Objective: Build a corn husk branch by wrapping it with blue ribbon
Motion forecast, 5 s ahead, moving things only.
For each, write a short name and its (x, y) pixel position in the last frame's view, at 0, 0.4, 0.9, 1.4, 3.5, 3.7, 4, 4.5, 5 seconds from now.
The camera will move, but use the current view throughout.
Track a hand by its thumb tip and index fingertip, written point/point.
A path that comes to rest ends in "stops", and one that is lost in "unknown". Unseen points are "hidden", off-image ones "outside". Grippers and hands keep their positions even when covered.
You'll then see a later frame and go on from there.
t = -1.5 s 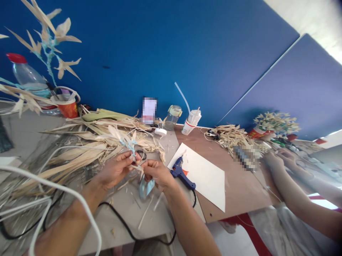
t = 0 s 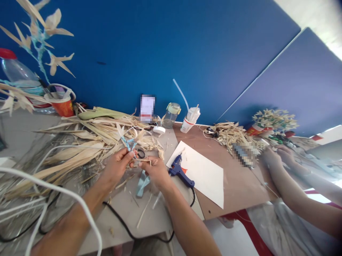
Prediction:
light blue ribbon: (143, 183) (143, 182) (143, 182) (141, 184) (151, 182) (151, 182) (152, 184) (156, 189) (154, 186)
small corn husk flower sprig: hidden hidden hidden hidden (153, 116) (152, 115) (157, 110) (139, 112) (137, 142)
left hand: (138, 152)/(137, 154) (136, 151)/(135, 155) (141, 158)/(141, 157) (141, 160)/(139, 162) (136, 158)/(134, 158) (137, 158)/(135, 158) (136, 158)/(136, 159) (136, 158)/(136, 158) (138, 160)/(138, 160)

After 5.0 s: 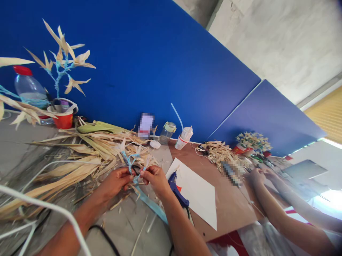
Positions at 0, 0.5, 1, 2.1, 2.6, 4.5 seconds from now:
light blue ribbon: (152, 206) (152, 205) (151, 203) (149, 202) (156, 211) (140, 227)
blue hot glue gun: (176, 190) (176, 190) (176, 190) (176, 190) (176, 190) (154, 189)
small corn husk flower sprig: (148, 162) (148, 163) (148, 163) (149, 164) (151, 173) (136, 170)
left hand: (139, 177)/(137, 177) (139, 178)/(138, 177) (139, 178)/(136, 177) (138, 174)/(136, 172) (134, 172)/(133, 172) (133, 174)/(132, 174)
right hand: (140, 172)/(140, 175) (140, 171)/(142, 176) (142, 170)/(143, 175) (141, 170)/(142, 174) (159, 179)/(156, 174) (150, 199)/(147, 200)

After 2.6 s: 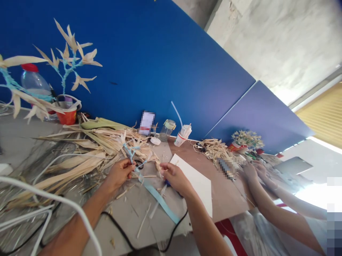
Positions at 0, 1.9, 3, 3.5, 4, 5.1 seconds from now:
light blue ribbon: (159, 200) (145, 213) (145, 217) stops
blue hot glue gun: (168, 181) (154, 181) (154, 180) (153, 179) (152, 181) (177, 180)
small corn husk flower sprig: (158, 163) (148, 158) stops
right hand: (161, 172)/(159, 167) (154, 188)/(151, 190) (152, 186)/(149, 191) (151, 184)/(148, 190) (151, 188)/(148, 191) (175, 186)/(179, 186)

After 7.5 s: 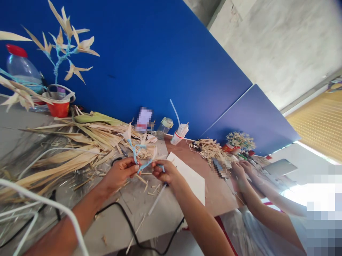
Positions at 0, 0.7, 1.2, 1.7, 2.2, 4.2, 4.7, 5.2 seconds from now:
corn husk branch with blue-wrapped stem: (135, 154) (124, 152) (127, 152) (128, 152) (132, 154) (131, 154) (129, 157) (128, 157)
light blue ribbon: (150, 163) (152, 172) (139, 159) (143, 161) (144, 161) (159, 173) (159, 173) (156, 172)
left hand: (143, 168)/(142, 165) (132, 156)/(130, 156) (135, 159)/(134, 158) (135, 160)/(134, 161) (134, 163)/(134, 168) (138, 165)/(138, 163) (139, 166)/(139, 163) (138, 169)/(139, 163)
right hand: (152, 162)/(154, 163) (173, 172)/(171, 175) (133, 166)/(131, 160) (135, 166)/(133, 169) (136, 166)/(137, 173) (136, 168)/(138, 175) (134, 171)/(133, 176) (132, 171)/(134, 177)

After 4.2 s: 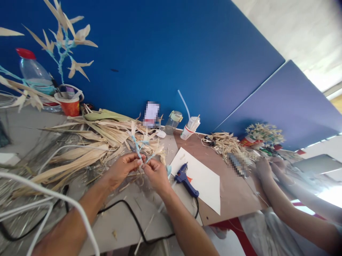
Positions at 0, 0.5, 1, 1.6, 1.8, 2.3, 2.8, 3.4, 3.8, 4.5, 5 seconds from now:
corn husk branch with blue-wrapped stem: (138, 151) (135, 153) (133, 154) (136, 152) (135, 153) (136, 152) (131, 151) (129, 148) (129, 148) (129, 149) (117, 144)
light blue ribbon: (168, 171) (168, 170) (164, 170) (164, 170) (164, 172) (165, 171) (165, 170) (145, 163) (149, 171) (164, 172) (132, 161)
small corn husk flower sprig: (156, 151) (153, 150) (151, 150) (154, 152) (153, 152) (150, 148) (145, 146) (141, 144) (140, 142) (141, 146) (129, 139)
left hand: (145, 162)/(145, 159) (146, 164)/(145, 159) (144, 166)/(145, 160) (144, 165)/(142, 163) (145, 164)/(141, 163) (144, 161)/(141, 161) (140, 159)/(138, 159) (139, 156)/(136, 156) (140, 157)/(136, 156) (140, 157)/(138, 157) (132, 150)/(129, 150)
right hand: (143, 165)/(145, 171) (141, 168)/(141, 173) (138, 168)/(141, 174) (138, 168)/(140, 174) (138, 168)/(137, 173) (140, 166)/(140, 172) (140, 167)/(137, 169) (146, 167)/(143, 155) (152, 161)/(149, 157) (142, 166)/(138, 167) (129, 191)/(140, 195)

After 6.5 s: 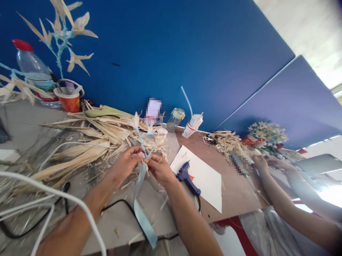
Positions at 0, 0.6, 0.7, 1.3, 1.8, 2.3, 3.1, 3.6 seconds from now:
corn husk branch with blue-wrapped stem: (143, 147) (153, 142) (153, 143) (144, 145) (141, 145) (140, 144) (147, 150) (152, 152)
light blue ribbon: (137, 207) (142, 198) (144, 200) (119, 198) (128, 195) (126, 195) (115, 201) hidden
small corn husk flower sprig: (157, 145) (165, 142) (164, 143) (160, 141) (157, 142) (144, 145) (158, 145) (162, 151)
left hand: (147, 154)/(146, 151) (151, 159)/(150, 153) (152, 161)/(151, 154) (148, 158)/(145, 160) (150, 157)/(147, 157) (150, 159)/(148, 159) (148, 163)/(148, 164) unknown
right hand: (144, 161)/(146, 164) (152, 156)/(152, 158) (152, 155)/(152, 158) (150, 156)/(150, 158) (149, 157)/(147, 149) (149, 158)/(146, 151) (149, 159)/(150, 159) (151, 164)/(153, 160)

